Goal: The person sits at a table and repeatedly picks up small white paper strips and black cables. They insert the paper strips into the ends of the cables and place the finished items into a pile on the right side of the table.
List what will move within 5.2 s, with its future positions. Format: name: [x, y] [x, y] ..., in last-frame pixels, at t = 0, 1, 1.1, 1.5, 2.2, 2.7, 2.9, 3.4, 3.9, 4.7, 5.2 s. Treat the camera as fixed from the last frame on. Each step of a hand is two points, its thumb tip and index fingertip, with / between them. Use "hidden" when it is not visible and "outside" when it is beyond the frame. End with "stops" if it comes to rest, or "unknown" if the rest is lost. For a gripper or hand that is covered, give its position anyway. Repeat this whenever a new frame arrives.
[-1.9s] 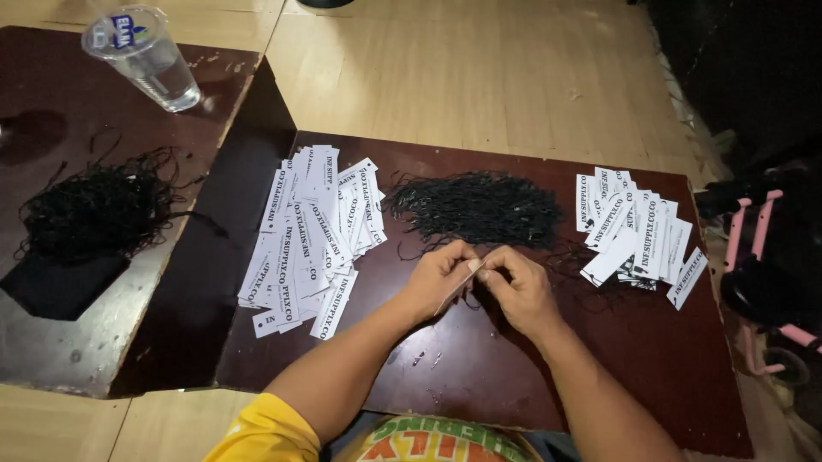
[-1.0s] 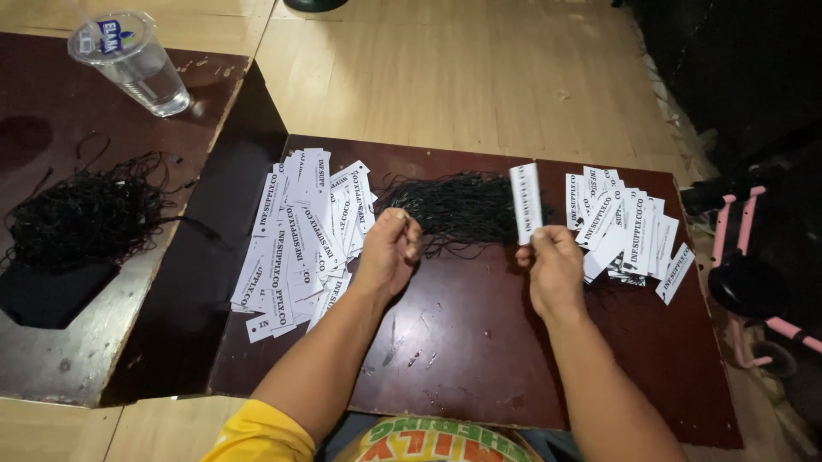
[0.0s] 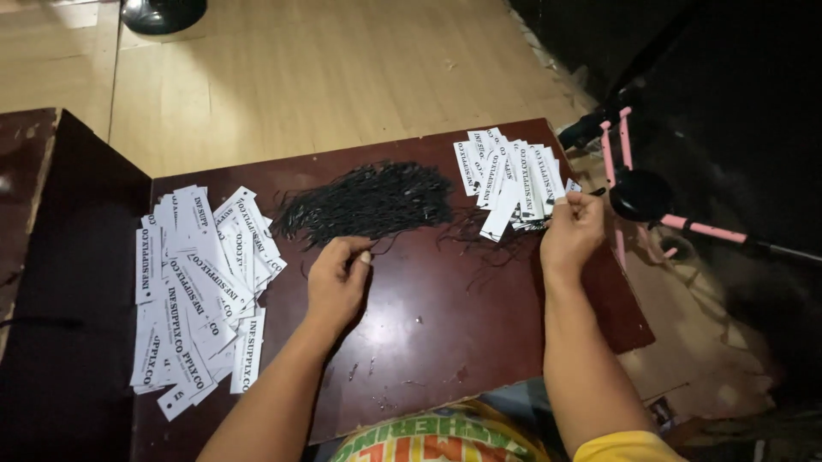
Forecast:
thin black cord: hidden [376, 244] [373, 242] [379, 239] [379, 240] [386, 242] [387, 238] [385, 243] [392, 261] [376, 226] [379, 246]
left hand: [366, 253]/[371, 243] [359, 250]/[359, 244] [366, 253]/[366, 247] [363, 253]/[363, 245] [368, 254]/[364, 251] [382, 270]/[373, 263] [380, 268]/[373, 263] [380, 270]/[374, 251] [393, 269]/[383, 264] [301, 230]/[302, 230] [360, 252]/[356, 243]
right hand: [566, 202]/[570, 198] [401, 252]/[394, 248] [393, 247]/[386, 242] [403, 242]/[401, 237] [395, 245]/[398, 240] [407, 237]/[409, 235] [405, 234]/[405, 230] [402, 243]/[405, 241] [393, 258]/[396, 260] [451, 210]/[448, 212] [408, 253]/[404, 246]

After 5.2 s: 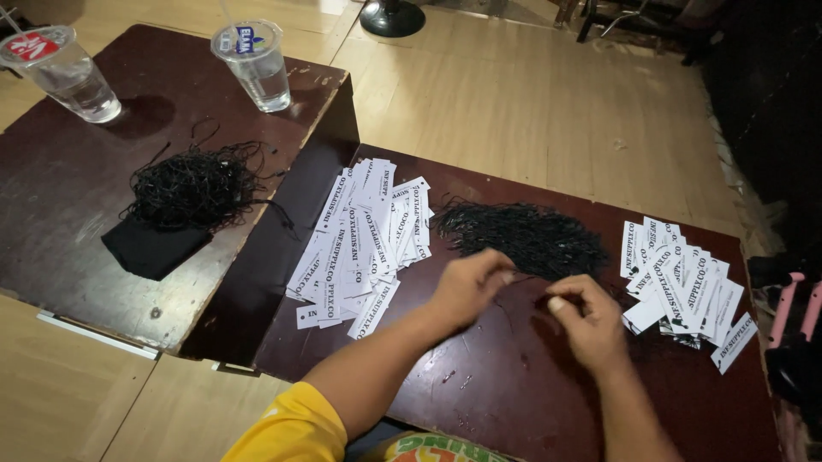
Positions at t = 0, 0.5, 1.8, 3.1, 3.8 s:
thin black cord: [529, 280] [511, 327] [513, 327] [459, 310] [462, 316]
left hand: [511, 276]/[511, 267] [525, 297]/[531, 287] [520, 301]/[529, 290] [390, 251]/[404, 237] [377, 260]/[390, 244]
right hand: [552, 299]/[551, 291] [521, 310]/[521, 306] [523, 308]/[525, 312] [464, 288]/[461, 287] [462, 292]/[461, 293]

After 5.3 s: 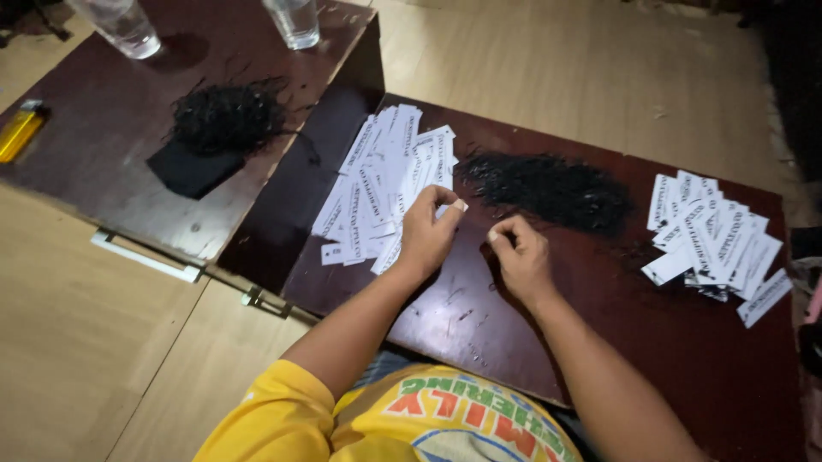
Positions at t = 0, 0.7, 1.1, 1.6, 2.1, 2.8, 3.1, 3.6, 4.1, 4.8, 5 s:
white printed paper tag: [443, 212] [490, 253] [490, 258] [481, 263] [480, 254] [514, 192] [558, 181] [504, 245] [506, 250] [523, 231] [524, 234]
thin black cord: [489, 261] [509, 255] [504, 262] [499, 274] [496, 274] [487, 228] [502, 225] [533, 265] [486, 261] [492, 282] [498, 285]
left hand: [462, 204]/[455, 200] [504, 231]/[509, 216] [499, 237]/[503, 222] [494, 231]/[496, 231] [488, 230]/[490, 233] [446, 197]/[444, 204] [465, 206]/[463, 213] [502, 260]/[499, 259] [485, 237]/[486, 229] [501, 255]/[484, 264] [507, 268]/[487, 274]
right hand: [494, 235]/[493, 232] [512, 226]/[513, 226] [510, 232]/[509, 233] [506, 239]/[505, 241] [499, 245]/[502, 232] [526, 223]/[522, 225] [557, 217]/[553, 218] [591, 236]/[593, 230] [513, 271]/[530, 262] [553, 247]/[521, 232] [506, 267]/[527, 235]

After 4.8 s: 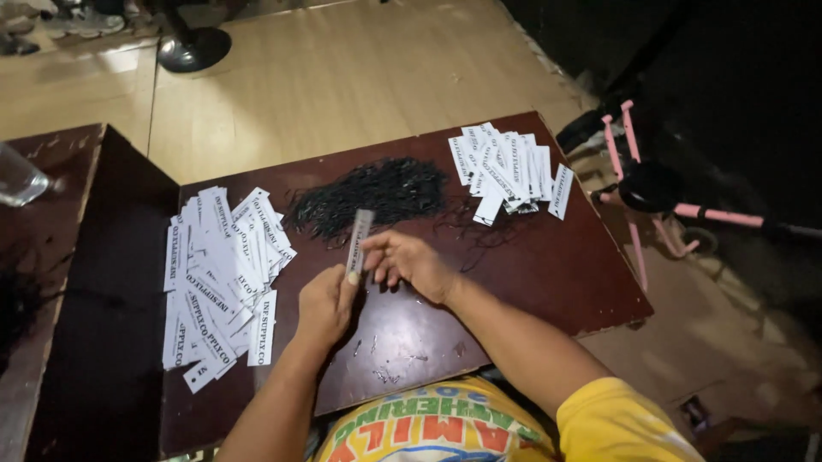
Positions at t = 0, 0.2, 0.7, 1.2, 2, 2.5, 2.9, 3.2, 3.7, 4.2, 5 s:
white printed paper tag: [358, 244] [361, 246] [463, 185] [495, 200] stops
thin black cord: [361, 302] [367, 301] [409, 261] [468, 240] hidden hidden hidden hidden hidden hidden hidden
thin black cord: hidden hidden hidden hidden hidden [403, 227] [386, 248] [392, 239] [386, 229] [387, 240] [388, 225]
left hand: [353, 275]/[347, 291] [366, 282]/[355, 297] [377, 289]/[367, 290] [377, 288]/[363, 292] [374, 278]/[361, 283] [381, 260]/[373, 234] [386, 256]/[383, 246] [374, 251]/[369, 252] [366, 247]/[358, 227] [380, 256]/[369, 228] [356, 217]/[357, 198]
right hand: [388, 243]/[361, 244] [363, 282]/[367, 244] [449, 196]/[453, 192] [516, 178]/[517, 172] [432, 222]/[437, 216] [423, 221]/[430, 218] [393, 250]/[387, 245] [417, 226]/[410, 222] [410, 217]/[410, 215] [402, 229]/[395, 224] [411, 229]/[405, 217]

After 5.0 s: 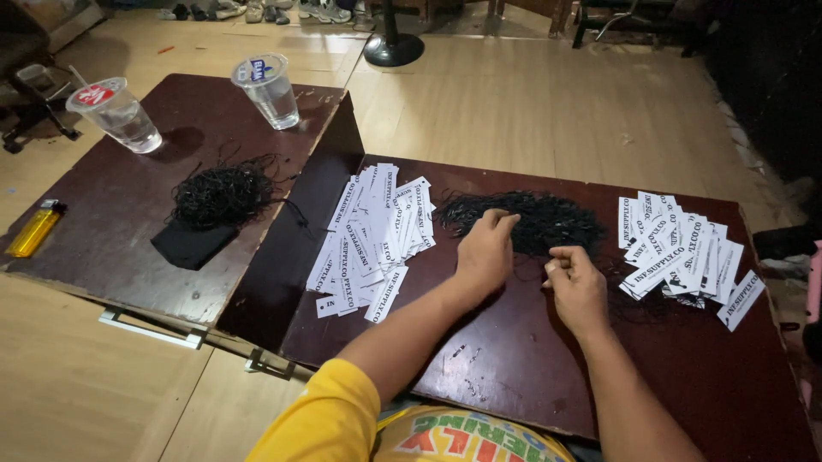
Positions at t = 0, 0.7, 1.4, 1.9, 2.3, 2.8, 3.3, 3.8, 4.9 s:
thin black cord: [534, 254] [533, 268] [524, 254] [518, 282] [519, 285] [511, 292] [515, 287] [513, 286] [515, 301]
left hand: [507, 235]/[517, 219] [515, 270]/[510, 271] [475, 241]/[475, 238] [516, 280]/[521, 260] [515, 279]/[518, 263] [515, 279]/[522, 264] [515, 277]/[511, 275] [512, 276]/[507, 282] [376, 259]/[343, 239]
right hand: [555, 267]/[553, 254] [555, 264]/[565, 252] [583, 263]/[584, 257] [520, 286]/[514, 278] [532, 274]/[524, 266] [515, 290]/[513, 284] [524, 281]/[521, 283] [518, 283]/[517, 285] [517, 284]/[517, 281]

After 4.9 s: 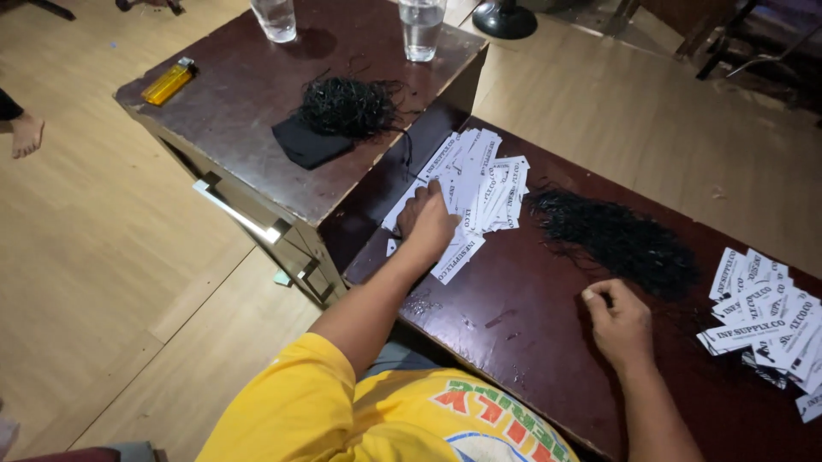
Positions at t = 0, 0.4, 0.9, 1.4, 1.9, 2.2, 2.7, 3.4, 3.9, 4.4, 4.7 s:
white printed paper tag: hidden hidden hidden [462, 181] [551, 276] [567, 272] [587, 281] [579, 298] [569, 299] [644, 257] [657, 257]
thin black cord: [582, 308] [573, 307] [575, 305] [566, 309] [574, 310] [573, 315] [610, 300] [595, 309] [586, 310] [590, 264] [583, 263]
left hand: [457, 219]/[433, 189] [456, 213]/[432, 174] [453, 205]/[436, 180] [468, 194]/[464, 185] [536, 272]/[531, 269] [564, 264]/[563, 256] [602, 258]/[610, 257] [606, 280]/[615, 277] [593, 280]/[594, 288] [542, 217]/[541, 222] [538, 213]/[532, 219]
right hand: [590, 293]/[591, 290] [580, 296]/[580, 296] [581, 294]/[581, 296] [571, 295]/[571, 296] [586, 284]/[586, 288] [584, 287]/[580, 287] [627, 282]/[624, 282] [616, 285]/[614, 286] [604, 290]/[608, 280] [639, 287]/[642, 290] [643, 284]/[646, 290]

